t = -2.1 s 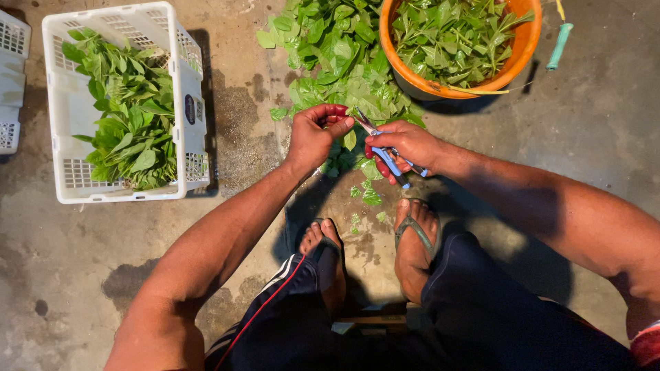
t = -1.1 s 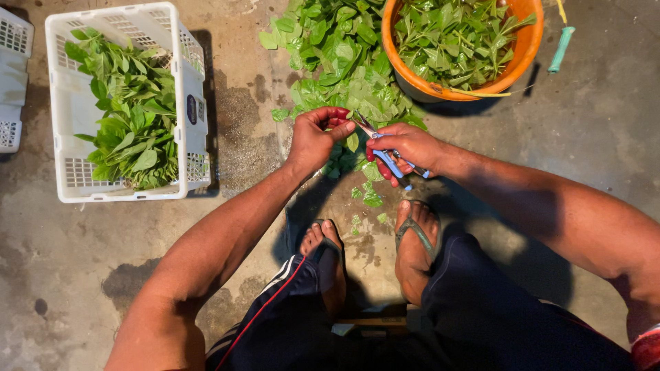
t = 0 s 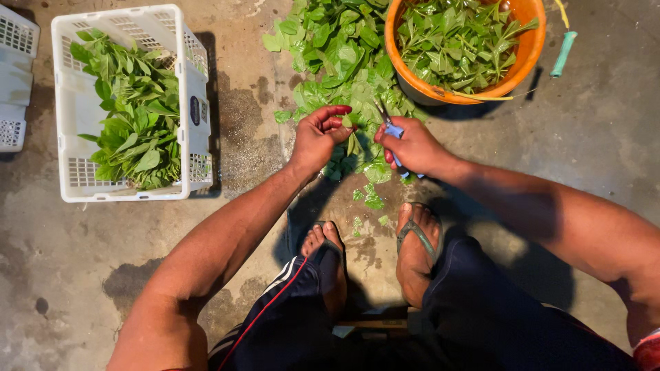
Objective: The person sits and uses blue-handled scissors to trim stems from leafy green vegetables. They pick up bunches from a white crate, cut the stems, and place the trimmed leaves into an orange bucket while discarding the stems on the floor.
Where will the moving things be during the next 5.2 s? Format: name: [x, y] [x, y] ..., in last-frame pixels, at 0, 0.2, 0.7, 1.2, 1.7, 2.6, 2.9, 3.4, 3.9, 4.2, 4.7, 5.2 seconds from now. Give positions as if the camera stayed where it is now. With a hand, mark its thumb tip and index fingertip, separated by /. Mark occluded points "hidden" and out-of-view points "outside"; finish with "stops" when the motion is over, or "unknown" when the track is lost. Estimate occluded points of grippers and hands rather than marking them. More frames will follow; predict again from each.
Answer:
blue-handled scissors: [393, 131] [387, 146] [387, 147] [389, 144] [384, 144] [378, 133] [383, 137] [384, 135] [386, 139] [380, 143] [394, 124] [471, 96]
leafy green sprig: [352, 130] [350, 130] [351, 138] [353, 135] [354, 120] [351, 121] [353, 121] [354, 125] [353, 133] [353, 140] [370, 132] [464, 69]
left hand: [349, 131]/[348, 111] [346, 130]/[348, 114] [349, 140]/[354, 126] [350, 138]/[356, 122] [333, 118]/[337, 118] [332, 120]/[340, 124] [331, 120]/[338, 125] [334, 124]/[342, 131] [337, 130]/[342, 140] [339, 134]/[344, 147] [359, 127]/[362, 138] [367, 133]/[369, 139]
right hand: [377, 137]/[376, 141] [371, 155]/[374, 161] [372, 155]/[377, 167] [375, 149]/[380, 163] [376, 159]/[378, 146] [371, 147]/[374, 128] [373, 149]/[379, 131] [373, 148]/[379, 132] [382, 149]/[383, 133] [386, 147]/[384, 136] [380, 137]/[383, 131] [456, 96]/[462, 76]

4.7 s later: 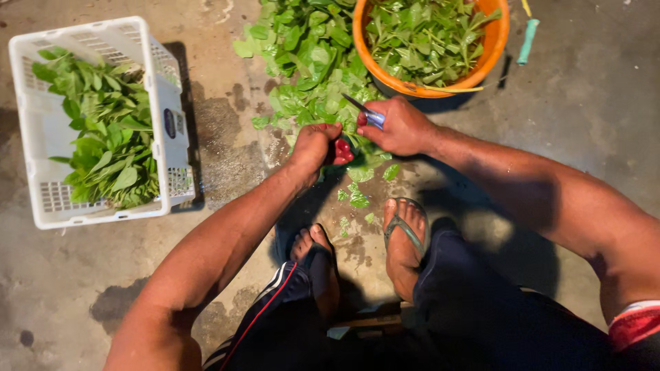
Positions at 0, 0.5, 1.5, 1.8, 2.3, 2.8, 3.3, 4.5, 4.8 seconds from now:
blue-handled scissors: [373, 118] [447, 85] [405, 141] [384, 139] [370, 131] [362, 128] [362, 131] [371, 129] [371, 123]
leafy green sprig: [351, 128] [438, 58] hidden hidden hidden hidden hidden hidden hidden
small green sprig: hidden hidden [365, 148] [358, 140] [344, 123] [343, 127] [347, 133] [343, 128] [349, 130]
left hand: [339, 123]/[343, 135] [348, 129]/[350, 135] [347, 156]/[346, 158] [346, 142]/[346, 143] [336, 124]/[330, 125] [334, 133]/[329, 127] [337, 140]/[335, 131] [333, 133]/[328, 128] [339, 129]/[337, 126]
right hand: [360, 132]/[363, 126] [432, 86]/[436, 66] [401, 152]/[404, 145] [371, 146]/[375, 142] [362, 146]/[364, 130] [366, 144]/[365, 125] [368, 143]/[368, 130] [369, 148]/[372, 140] [355, 137]/[360, 136]

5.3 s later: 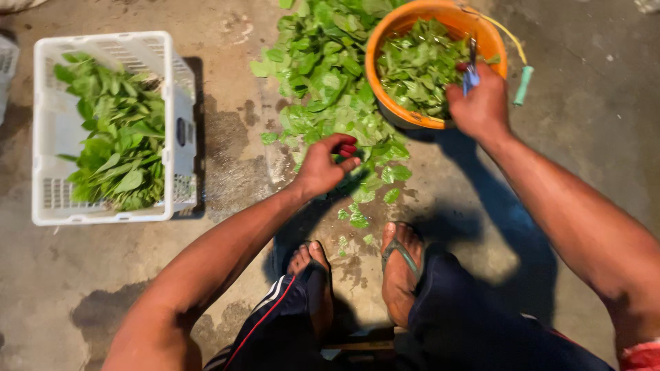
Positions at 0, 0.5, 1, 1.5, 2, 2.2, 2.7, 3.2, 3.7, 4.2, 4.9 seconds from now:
blue-handled scissors: [471, 75] [387, 170] [352, 166] [271, 149] [267, 149] [283, 142] [298, 145] [327, 152] [338, 157] [321, 138] [338, 144]
white plastic crate of greens: [113, 129] [113, 129] [112, 141] [140, 151] [171, 169] [181, 173] stops
leafy green sprig: hidden hidden hidden hidden hidden hidden hidden [267, 150] [260, 144] [259, 111] [308, 104]
left hand: [357, 162]/[354, 142] [314, 172]/[312, 156] [193, 179]/[174, 169] [234, 200]/[231, 195] [242, 208]/[224, 193] [223, 212]/[184, 187] [248, 204]/[216, 179] [273, 188]/[276, 164] [268, 160]/[257, 152] [273, 140]/[260, 126] [304, 130]/[297, 128]
right hand: [451, 88]/[461, 71] [383, 178]/[389, 170] [349, 175]/[352, 170] [269, 160]/[266, 148] [263, 161]/[264, 153] [279, 155]/[280, 148] [293, 157]/[295, 151] [321, 163]/[321, 158] [331, 168]/[331, 163] [314, 149]/[310, 139] [333, 159]/[338, 151]

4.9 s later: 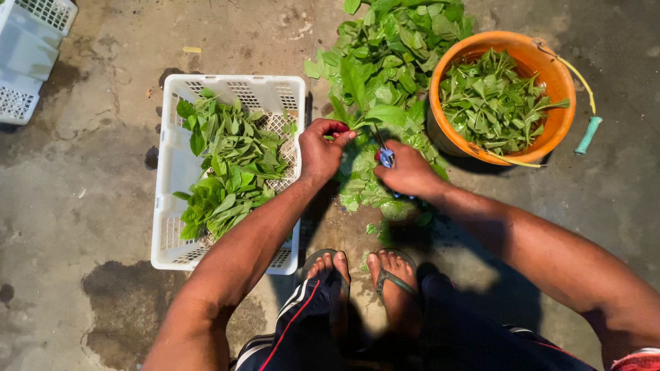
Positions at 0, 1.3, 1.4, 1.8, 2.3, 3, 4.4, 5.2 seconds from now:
blue-handled scissors: [385, 155] [398, 146] [396, 147] [396, 160] [410, 153] [500, 118] [394, 119] [391, 150]
leafy green sprig: [360, 108] [366, 125] [368, 127] [372, 141] [381, 146] hidden hidden hidden
leafy green sprig: hidden hidden hidden hidden hidden [271, 149] [365, 95] [375, 122]
left hand: [352, 134]/[345, 131] [350, 153]/[347, 145] [353, 156]/[350, 148] [359, 163]/[358, 156] [367, 168]/[363, 161] [263, 155]/[263, 148] [353, 133]/[331, 104] [364, 140]/[359, 138]
right hand: [378, 170]/[383, 161] [393, 168]/[392, 148] [392, 166]/[393, 147] [399, 176]/[393, 156] [389, 161]/[392, 158] [484, 107]/[488, 108] [373, 125]/[378, 129] [388, 167]/[393, 162]

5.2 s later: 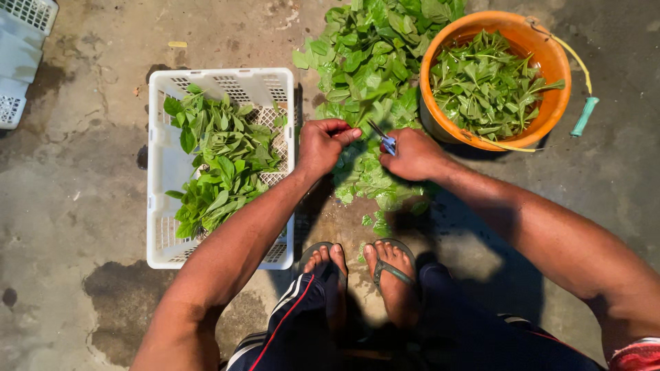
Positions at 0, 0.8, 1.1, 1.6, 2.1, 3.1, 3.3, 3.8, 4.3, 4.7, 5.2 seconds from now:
blue-handled scissors: [387, 142] [389, 148] [398, 149] [392, 142] [402, 135] [393, 147] [395, 141] [416, 128] [484, 104] [386, 150] [360, 161]
leafy green sprig: [369, 113] [375, 119] [369, 110] [377, 131] [375, 139] [366, 131] [370, 133] [388, 142] hidden hidden hidden
left hand: [358, 132]/[353, 130] [362, 146]/[356, 145] [356, 142]/[353, 146] [363, 158]/[358, 161] [361, 163]/[357, 159] [348, 151]/[358, 152] [353, 153]/[363, 155] [361, 164]/[372, 169] [219, 145]/[219, 142] [200, 191]/[198, 189] [214, 210]/[211, 205]
right hand: [384, 160]/[389, 155] [386, 164]/[391, 166] [395, 165]/[399, 157] [391, 162]/[394, 145] [394, 155]/[385, 118] [390, 161]/[384, 145] [389, 153]/[387, 141] [396, 137]/[400, 134] [458, 107]/[466, 96] [372, 163]/[369, 150] [353, 176]/[348, 163]

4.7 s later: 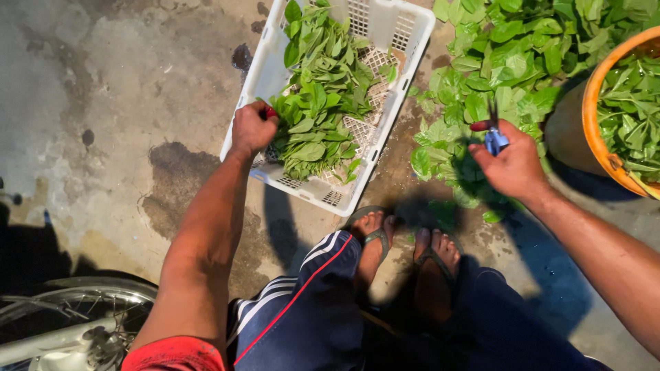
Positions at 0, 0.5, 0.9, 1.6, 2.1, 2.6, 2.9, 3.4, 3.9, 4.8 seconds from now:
blue-handled scissors: [495, 139] [458, 142] [458, 140] [438, 152] [451, 159] [474, 130] [484, 125] [477, 148] [477, 140] [479, 136]
leafy green sprig: hidden hidden [301, 106] [327, 106] [355, 147] [448, 134] [457, 124] [441, 98] [443, 96] [456, 116]
left hand: [274, 119]/[273, 117] [281, 143]/[279, 137] [285, 120]/[281, 114] [313, 119]/[309, 123] [336, 148]/[337, 147] [415, 141]/[419, 134] [431, 142]/[433, 130] [422, 110]/[424, 99] [423, 107]/[426, 98] [437, 127]/[440, 117]
right hand: [472, 149]/[474, 132] [444, 155]/[443, 139] [444, 155]/[445, 142] [427, 168]/[429, 157] [437, 173]/[442, 163] [454, 132]/[456, 124] [458, 130]/[467, 114] [461, 167]/[471, 150] [461, 165]/[475, 148] [469, 160]/[479, 153]

